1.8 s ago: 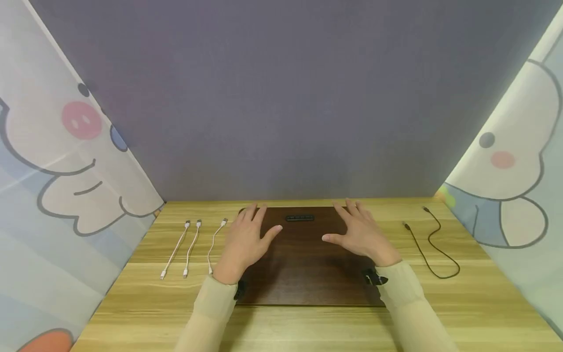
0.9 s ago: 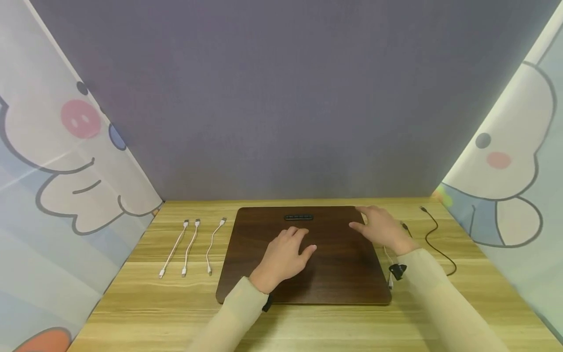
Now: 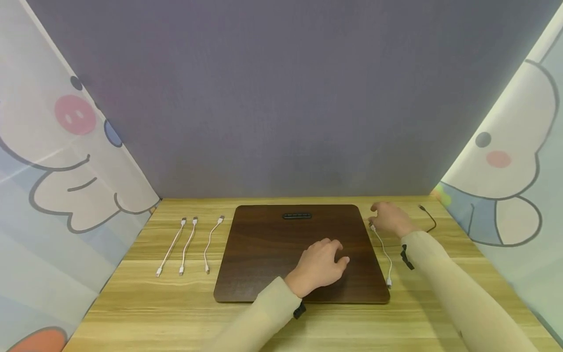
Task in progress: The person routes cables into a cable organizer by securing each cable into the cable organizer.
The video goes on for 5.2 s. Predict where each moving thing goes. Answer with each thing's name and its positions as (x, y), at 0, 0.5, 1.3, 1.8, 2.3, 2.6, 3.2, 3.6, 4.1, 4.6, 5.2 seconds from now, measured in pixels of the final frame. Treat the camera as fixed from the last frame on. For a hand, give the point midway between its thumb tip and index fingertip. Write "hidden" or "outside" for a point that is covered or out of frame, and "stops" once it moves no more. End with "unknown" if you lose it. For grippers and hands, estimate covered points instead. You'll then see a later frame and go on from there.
short white USB cable: (384, 251) (384, 251) (386, 252) (391, 252) (391, 252) (391, 249) (373, 246) (360, 242) (344, 239) (329, 234) (315, 230)
left hand: (348, 260) (363, 268) (385, 277) (394, 289) (399, 293) (394, 287) (371, 285) (355, 282) (341, 281) (327, 276) (314, 265)
right hand: (374, 217) (375, 230) (378, 230) (384, 230) (386, 228) (384, 224) (371, 219) (360, 216) (343, 214) (329, 208) (315, 204)

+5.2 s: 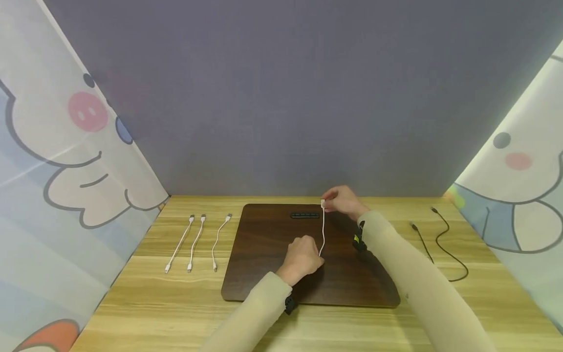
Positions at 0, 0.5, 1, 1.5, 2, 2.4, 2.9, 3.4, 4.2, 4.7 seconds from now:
short white USB cable: (323, 231) (315, 228) (310, 226) (311, 228) stops
left hand: (321, 266) (313, 263) (310, 260) (313, 263) (312, 263) (312, 260) (310, 261) (313, 265) (313, 261) (321, 255)
right hand: (323, 204) (316, 202) (311, 203) (310, 207) (310, 207) (309, 206) (309, 206) (309, 209) (320, 206) (349, 218)

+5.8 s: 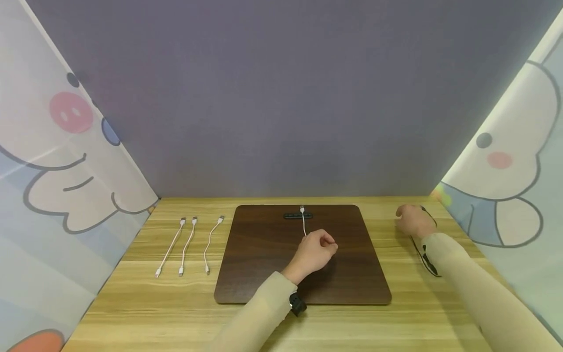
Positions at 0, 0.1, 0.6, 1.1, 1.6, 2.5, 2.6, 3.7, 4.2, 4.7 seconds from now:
long black USB cable: (437, 276) (437, 276) (437, 275) (424, 274) (407, 274) (386, 274) (385, 272) (358, 266) (338, 268) (336, 266)
left hand: (338, 251) (341, 252) (359, 258) (368, 261) (375, 262) (374, 260) (372, 259) (332, 244) (320, 240) (316, 243)
right hand: (403, 220) (405, 221) (407, 224) (392, 220) (377, 215) (358, 209) (357, 208) (326, 192) (316, 191) (309, 196)

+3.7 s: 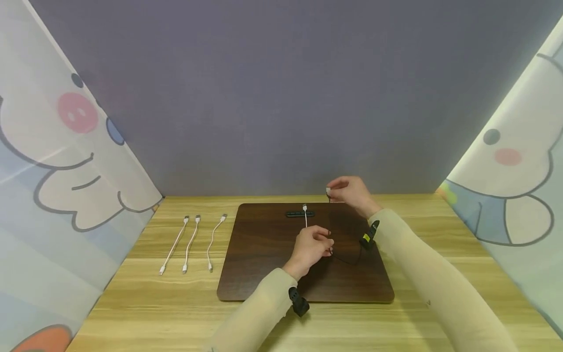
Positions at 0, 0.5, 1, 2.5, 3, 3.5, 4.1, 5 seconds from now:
long black USB cable: (355, 263) (340, 262) (336, 261) (336, 263) (337, 265) (339, 268) (337, 268) (356, 254)
left hand: (334, 242) (322, 238) (318, 241) (315, 254) (316, 255) (316, 254) (311, 256) (269, 231)
right hand: (328, 191) (318, 189) (311, 195) (309, 207) (310, 210) (310, 209) (310, 209) (303, 217)

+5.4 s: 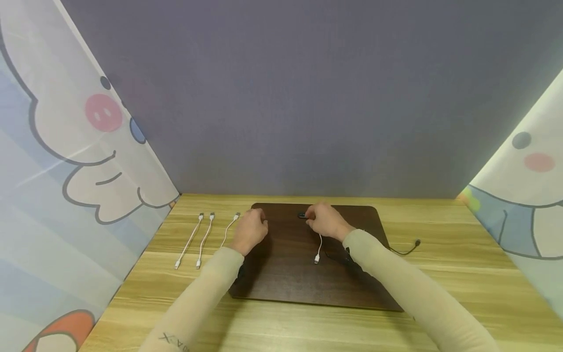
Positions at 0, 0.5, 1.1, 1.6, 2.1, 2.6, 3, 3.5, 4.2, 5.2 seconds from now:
short white USB cable: (224, 240) (224, 240) (224, 240) (224, 240) (225, 259) (219, 263) (232, 239) (240, 235) (249, 229) (265, 220)
left hand: (264, 224) (247, 215) (233, 213) (237, 214) (234, 219) (234, 220) (238, 218) (245, 211) (250, 205) (256, 192)
right hand: (306, 224) (294, 235) (283, 247) (277, 258) (268, 263) (262, 262) (257, 260) (250, 257) (235, 256) (249, 260)

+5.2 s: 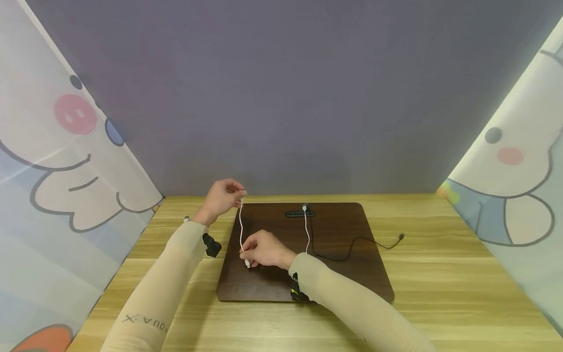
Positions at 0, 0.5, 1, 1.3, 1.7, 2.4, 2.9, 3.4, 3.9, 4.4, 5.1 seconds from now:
short white USB cable: (241, 233) (253, 227) (268, 222) (278, 219) (287, 219) (296, 222) (299, 225) (301, 227) stops
left hand: (242, 193) (247, 191) (264, 186) (277, 185) (284, 185) (293, 189) (298, 196) (299, 201) stops
right hand: (237, 262) (256, 259) (270, 254) (280, 252) (289, 252) (297, 256) (301, 260) (304, 261) (306, 261) (307, 260) (299, 266)

